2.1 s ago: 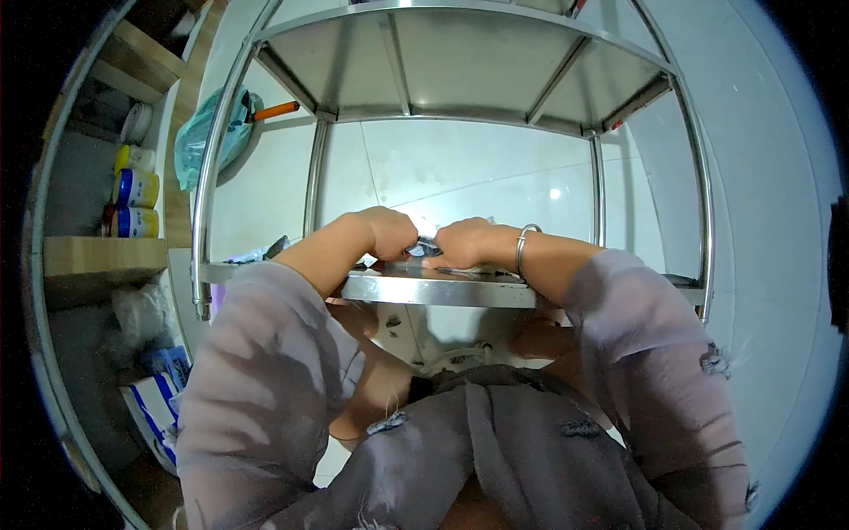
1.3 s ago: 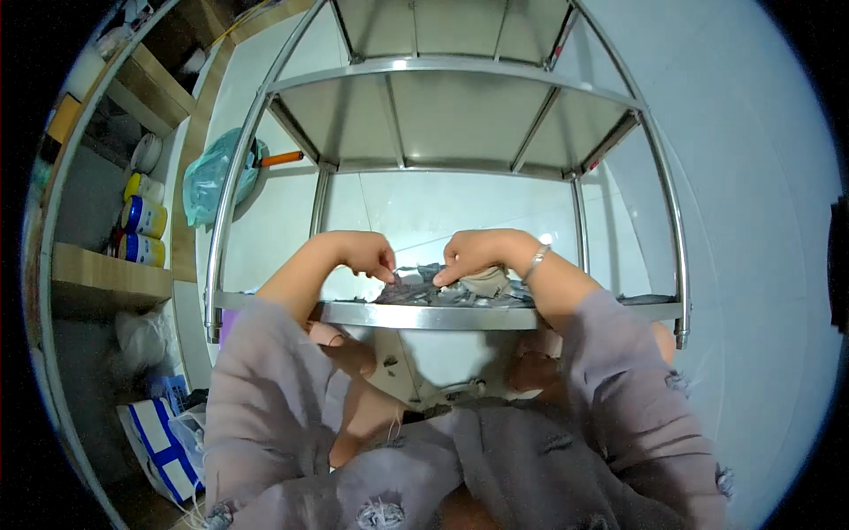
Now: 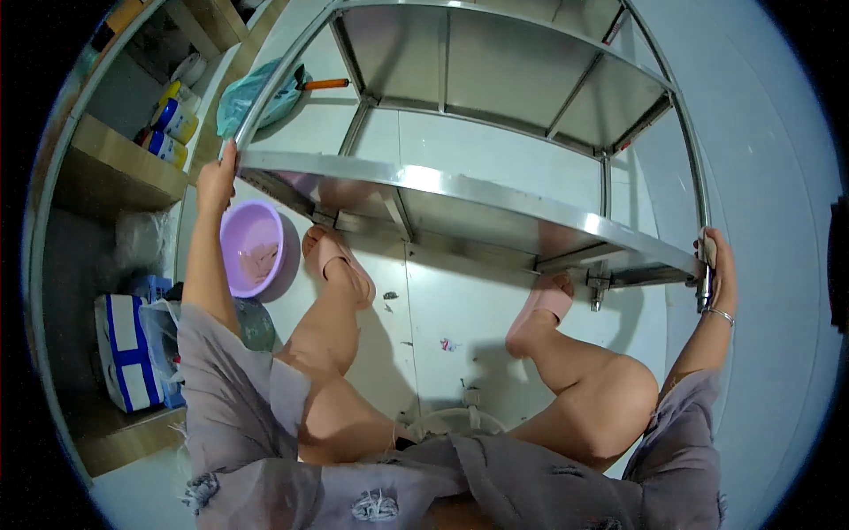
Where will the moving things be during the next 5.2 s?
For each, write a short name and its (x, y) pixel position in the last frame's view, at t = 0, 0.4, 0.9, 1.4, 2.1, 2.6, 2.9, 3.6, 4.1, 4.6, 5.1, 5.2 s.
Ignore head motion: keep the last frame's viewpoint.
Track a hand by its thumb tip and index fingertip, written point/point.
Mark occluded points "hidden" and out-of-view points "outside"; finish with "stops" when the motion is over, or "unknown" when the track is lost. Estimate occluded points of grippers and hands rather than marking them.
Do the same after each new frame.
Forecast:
stainless steel three-tier rack: (497, 77) (501, 78) (498, 74) (492, 81) (499, 77) (471, 80) stops
small grey-beige cleaning rag: (708, 250) (706, 250) (702, 251) (706, 249) (615, 213) (464, 174) (427, 196) (342, 252) (359, 267) (363, 280) stops
left hand: (234, 138)/(232, 179) (227, 142)/(228, 182) (225, 151)/(231, 184) (230, 143)/(233, 177) (219, 213)/(234, 220) (287, 234)/(292, 222) (303, 210)/(307, 227) (325, 232)/(326, 231) (326, 215)/(329, 234) (323, 215)/(326, 231) (316, 224)/(314, 230) (317, 230)/(313, 218)
right hand: (710, 227)/(701, 240) (710, 229)/(700, 242) (709, 232)/(700, 246) (711, 229)/(704, 242) (709, 220)/(714, 232) (459, 149)/(478, 142) (422, 174)/(436, 172) (326, 254)/(329, 245) (348, 269)/(354, 265) (354, 282)/(357, 276) (354, 277)/(363, 271) (350, 275)/(361, 271)

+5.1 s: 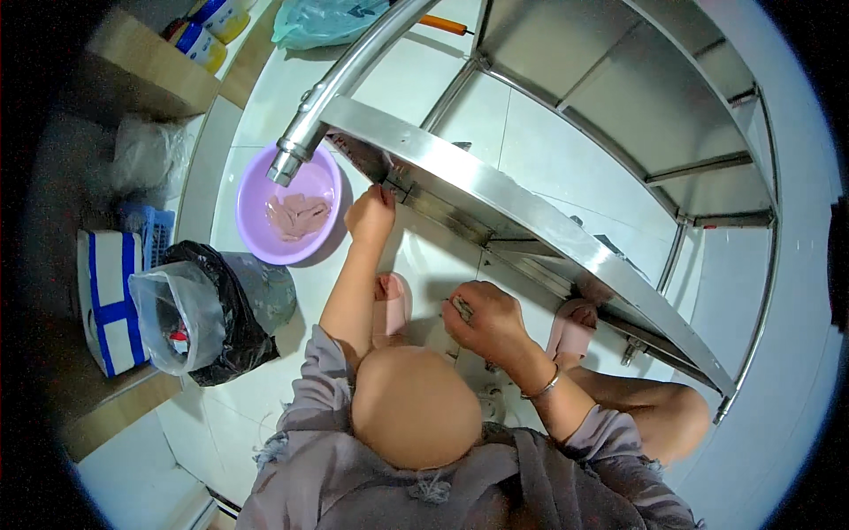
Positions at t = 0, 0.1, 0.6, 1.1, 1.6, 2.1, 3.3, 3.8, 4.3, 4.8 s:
stainless steel three-tier rack: (617, 106) (617, 106) (617, 106) (617, 106) (617, 106) (617, 106) (626, 123) (627, 131) (615, 121) (617, 127)
small grey-beige cleaning rag: (462, 309) (459, 307) (450, 309) (455, 304) (589, 375) (604, 269) (684, 306) (664, 323) (640, 321) (636, 312)
left hand: (383, 192)/(375, 196) (382, 200)/(380, 184) (368, 190)/(370, 184) (368, 197)/(375, 191) (368, 204)/(370, 204) (380, 192)/(368, 192) (371, 227)/(376, 217) (400, 236)/(406, 230) (398, 237)/(396, 231) (405, 235)/(395, 238)
right hand: (448, 308)/(457, 301) (443, 305)/(454, 299) (438, 305)/(450, 302) (443, 302)/(456, 299) (544, 344)/(565, 342) (568, 282)/(593, 243) (650, 318)/(674, 283) (646, 333)/(659, 305) (624, 329)/(634, 301) (612, 319)/(630, 297)

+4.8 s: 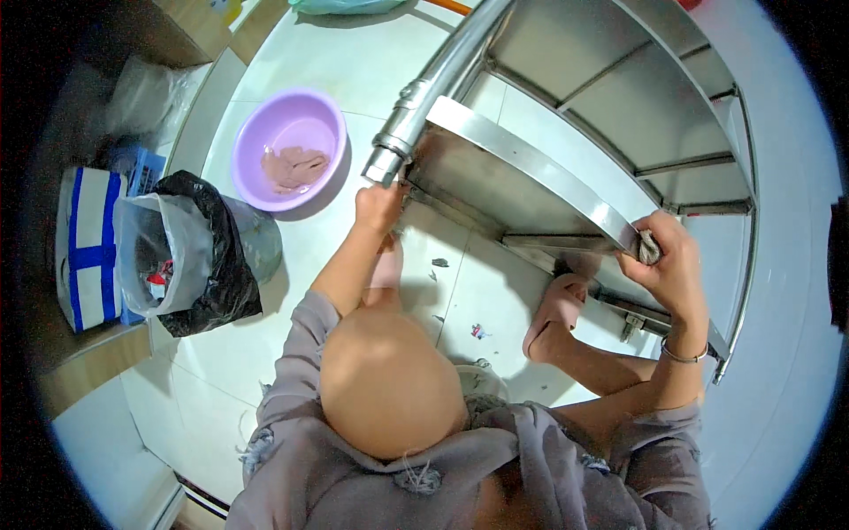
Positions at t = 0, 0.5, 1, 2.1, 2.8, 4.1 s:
stainless steel three-tier rack: (613, 109) (627, 116) (637, 104) (626, 107) (671, 158) (671, 158)
small grey-beige cleaning rag: (647, 246) (659, 257) hidden hidden hidden (388, 192)
left hand: (406, 195)/(394, 197) (394, 196)/(387, 201) (389, 214)/(388, 205) (384, 210)/(377, 214) (381, 220)/(364, 231) (381, 144)/(371, 137)
right hand: (626, 254)/(641, 233) (621, 264)/(649, 236) (404, 200)/(413, 188) (418, 164)/(418, 158) (398, 139)/(402, 130) (381, 177)/(385, 170)

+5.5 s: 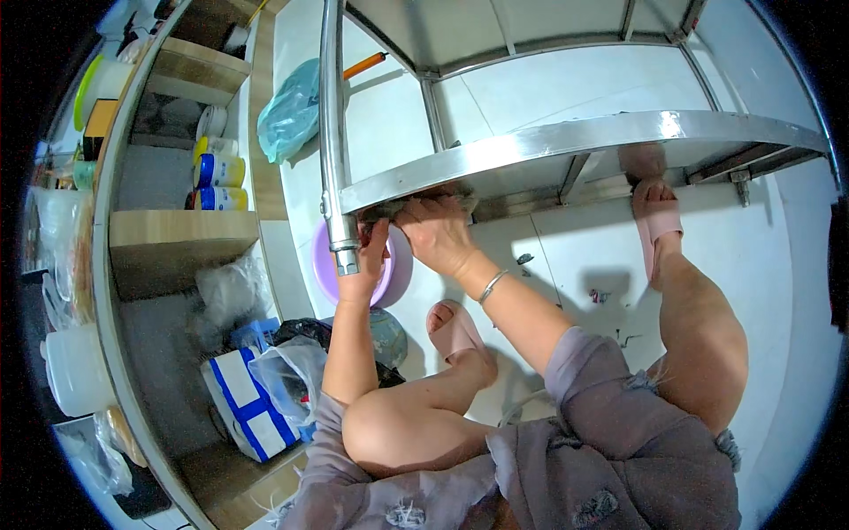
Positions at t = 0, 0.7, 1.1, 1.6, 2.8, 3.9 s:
small grey-beige cleaning rag: (459, 203) (457, 227) (461, 247) (435, 283) (441, 275) (455, 263)
left hand: (387, 223)/(379, 217) (379, 241)/(377, 228) (398, 235)/(392, 233) (394, 242)/(387, 228) (407, 234)/(407, 246) (403, 242)/(402, 249)
right hand: (406, 226)/(400, 219) (410, 251)/(411, 252) (412, 261)/(413, 261) (419, 251)/(421, 255) (433, 238)/(428, 240) (444, 242)/(446, 240)

